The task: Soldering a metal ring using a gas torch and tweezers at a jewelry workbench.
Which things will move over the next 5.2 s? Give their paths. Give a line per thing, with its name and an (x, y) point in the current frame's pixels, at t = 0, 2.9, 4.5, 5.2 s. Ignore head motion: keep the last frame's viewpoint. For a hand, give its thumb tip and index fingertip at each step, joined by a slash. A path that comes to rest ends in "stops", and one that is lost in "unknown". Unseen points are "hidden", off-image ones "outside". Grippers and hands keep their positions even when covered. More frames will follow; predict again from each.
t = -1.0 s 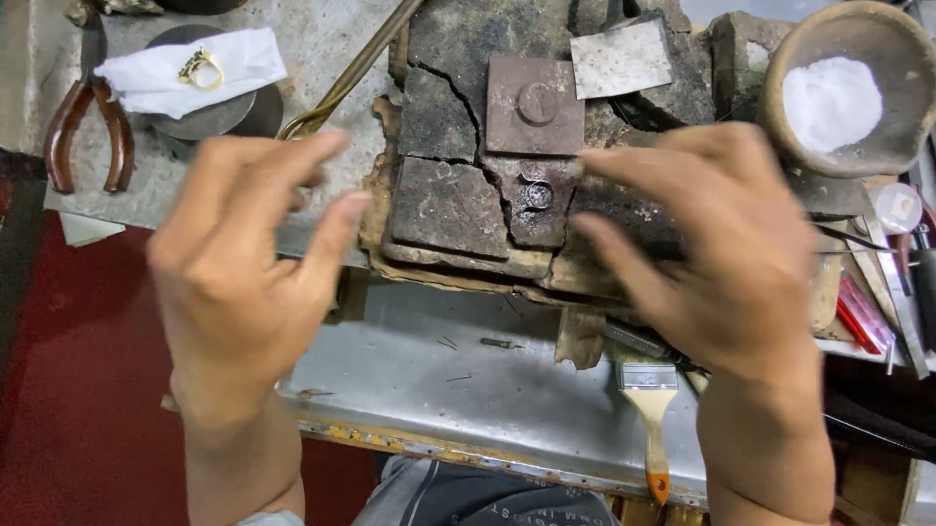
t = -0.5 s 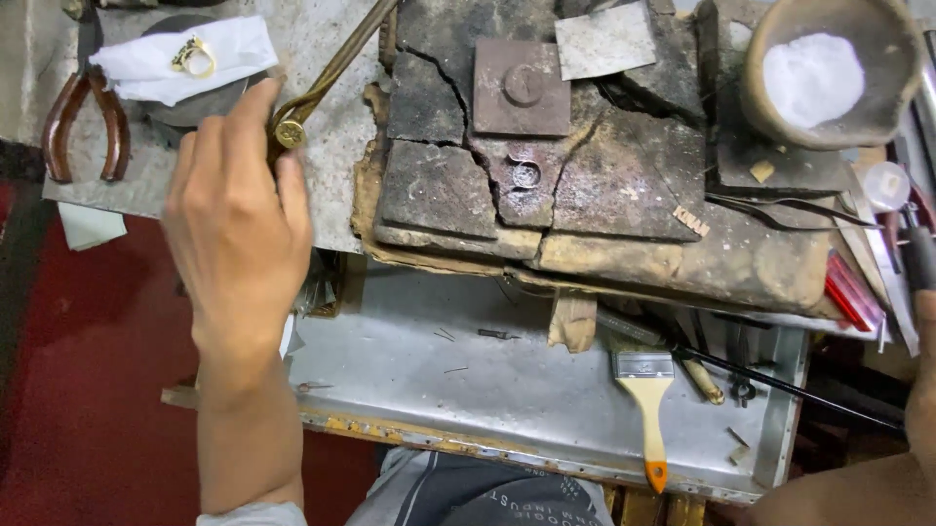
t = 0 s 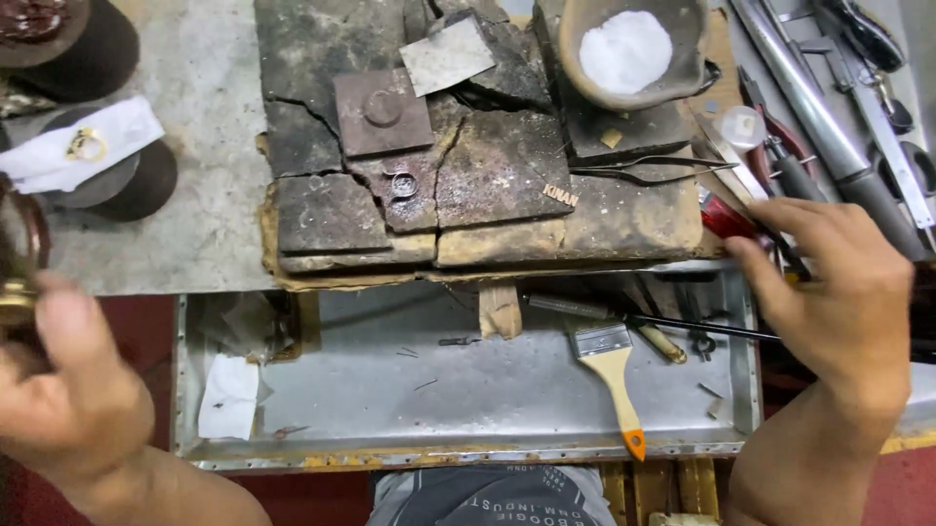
brass gas torch: (15, 256) (244, 290) (240, 259) (273, 260)
long steel tweezers: (753, 193) (801, 260) (614, 234) (650, 204)
left hand: (56, 327)/(18, 236) outside/(73, 299) outside/(65, 282) (25, 333)/(91, 268)
right hand: (743, 235)/(758, 206) (828, 358)/(800, 305) (594, 237)/(630, 224) (674, 243)/(699, 205)

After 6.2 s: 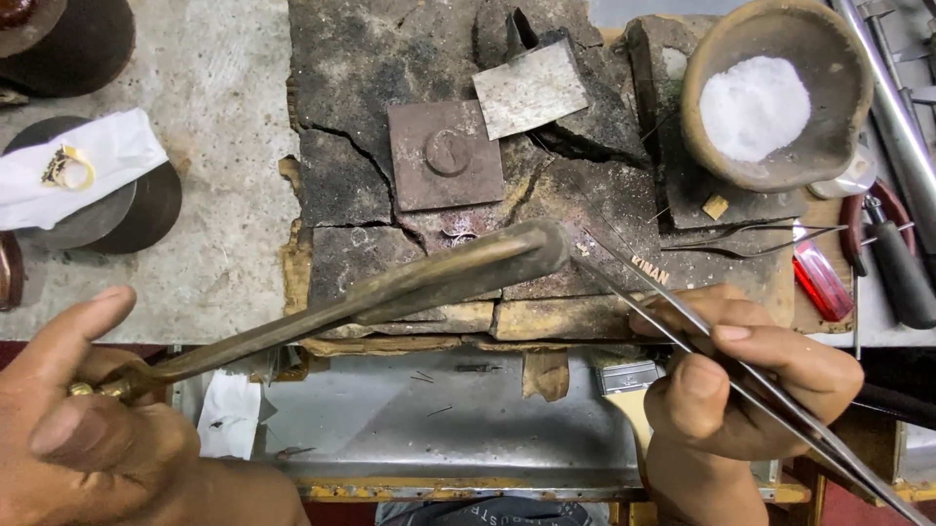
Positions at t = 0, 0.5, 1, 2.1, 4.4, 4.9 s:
brass gas torch: (329, 317) (336, 314) (343, 315) (353, 317) hidden hidden
long steel tweezers: (753, 380) (752, 377) (751, 382) (748, 388) (931, 180) (924, 175)
left hand: (58, 418)/(116, 295) (74, 410)/(125, 296) (76, 400)/(127, 283) (86, 403)/(134, 285) unknown
right hand: (708, 356)/(745, 342) (708, 356)/(748, 341) (710, 360)/(750, 345) (706, 363)/(749, 347) (901, 158)/(932, 140) (900, 155)/(927, 136)

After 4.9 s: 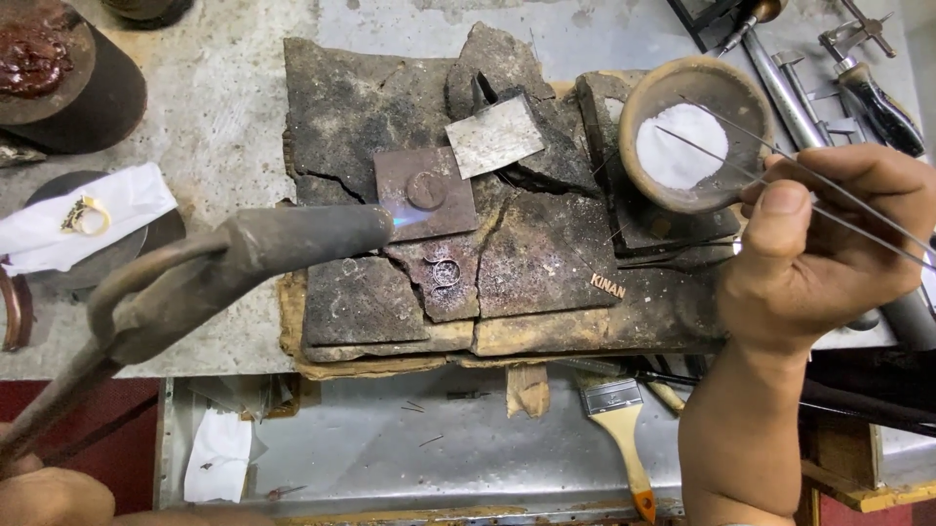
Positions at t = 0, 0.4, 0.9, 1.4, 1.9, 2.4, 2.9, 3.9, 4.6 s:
brass gas torch: hidden hidden (277, 313) (291, 311) (293, 315) (299, 315) (307, 319) (303, 317) (290, 316)
long steel tweezers: (819, 194) (828, 196) (642, 366) (632, 367) (632, 371) (629, 373) (634, 377) (633, 365) (636, 357)
right hand: (795, 179)/(819, 163) (816, 179)/(827, 166) (627, 366)/(663, 332) (592, 352)/(629, 332) (593, 353)/(632, 335) (592, 354)/(631, 335) (591, 355)/(633, 334) (608, 350)/(645, 329) (615, 354)/(656, 330)

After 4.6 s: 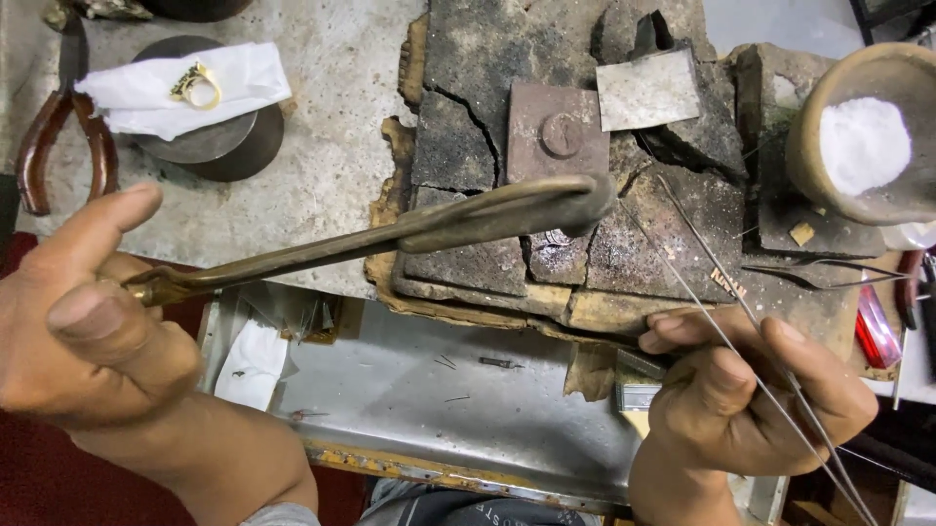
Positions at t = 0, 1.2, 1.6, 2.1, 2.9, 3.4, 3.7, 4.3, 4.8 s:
brass gas torch: (373, 241) (341, 226) (343, 232) (350, 232) (371, 267) (377, 270) stops
long steel tweezers: (760, 365) (762, 359) (828, 335) (752, 363) (715, 362) stops
left hand: (69, 295)/(132, 187) (30, 289)/(97, 185) (36, 292)/(107, 185) (42, 288)/(108, 186) (69, 306)/(136, 202) (60, 306)/(130, 204) (58, 313)/(125, 211) (58, 312)/(126, 203) (65, 316)/(127, 209)
right hand: (741, 357)/(787, 341) (754, 367)/(808, 350) (788, 368)/(859, 345) (738, 350)/(758, 321) (705, 360)/(728, 330) (693, 341)/(708, 321) (689, 346)/(716, 323) (697, 338)/(712, 318) (688, 351)/(721, 320)

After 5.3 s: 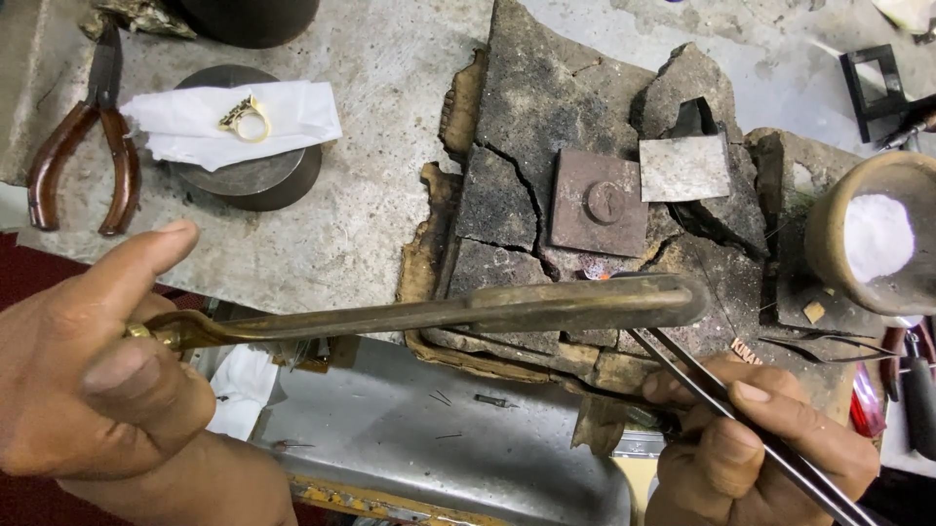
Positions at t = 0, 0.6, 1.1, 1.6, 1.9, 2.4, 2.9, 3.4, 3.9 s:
brass gas torch: (417, 316) (364, 310) (377, 318) (334, 300) (356, 300) (346, 297) (375, 319) (416, 337) (420, 330)
long steel tweezers: (758, 435) (812, 417) (736, 451) (718, 443) (716, 441) (716, 437) (734, 450) (730, 460) (722, 452)
left hand: (108, 352)/(165, 232) (36, 371)/(110, 227) (76, 374)/(133, 226) (46, 361)/(96, 229) (77, 350)/(127, 214) (66, 350)/(117, 224) (98, 362)/(138, 218) (162, 343)/(179, 216) (146, 348)/(181, 218)
right hand: (739, 428)/(766, 396) (829, 460)/(833, 436) (720, 454)/(774, 458) (687, 438)/(743, 441) (684, 438)/(743, 442) (682, 432)/(743, 437) (693, 428)/(752, 434) (693, 440)/(753, 448) (683, 437)/(746, 443)

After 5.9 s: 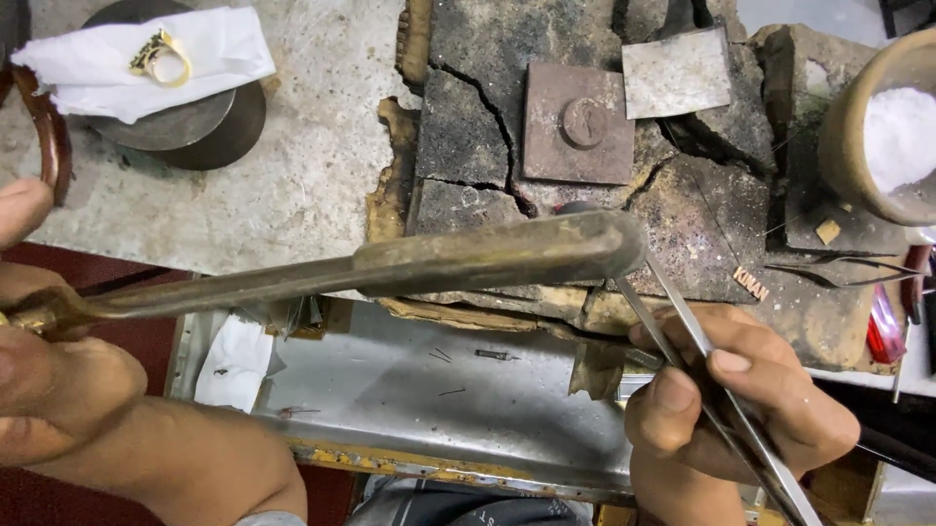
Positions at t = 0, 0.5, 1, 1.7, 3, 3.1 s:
long steel tweezers: (717, 392) (734, 383) (744, 378) (713, 373) (700, 370) (701, 370)
right hand: (681, 377)/(744, 374) (695, 377)/(760, 378) (702, 367)/(771, 371) (674, 361)/(734, 355) (651, 365)/(710, 347) (648, 360)/(711, 348)

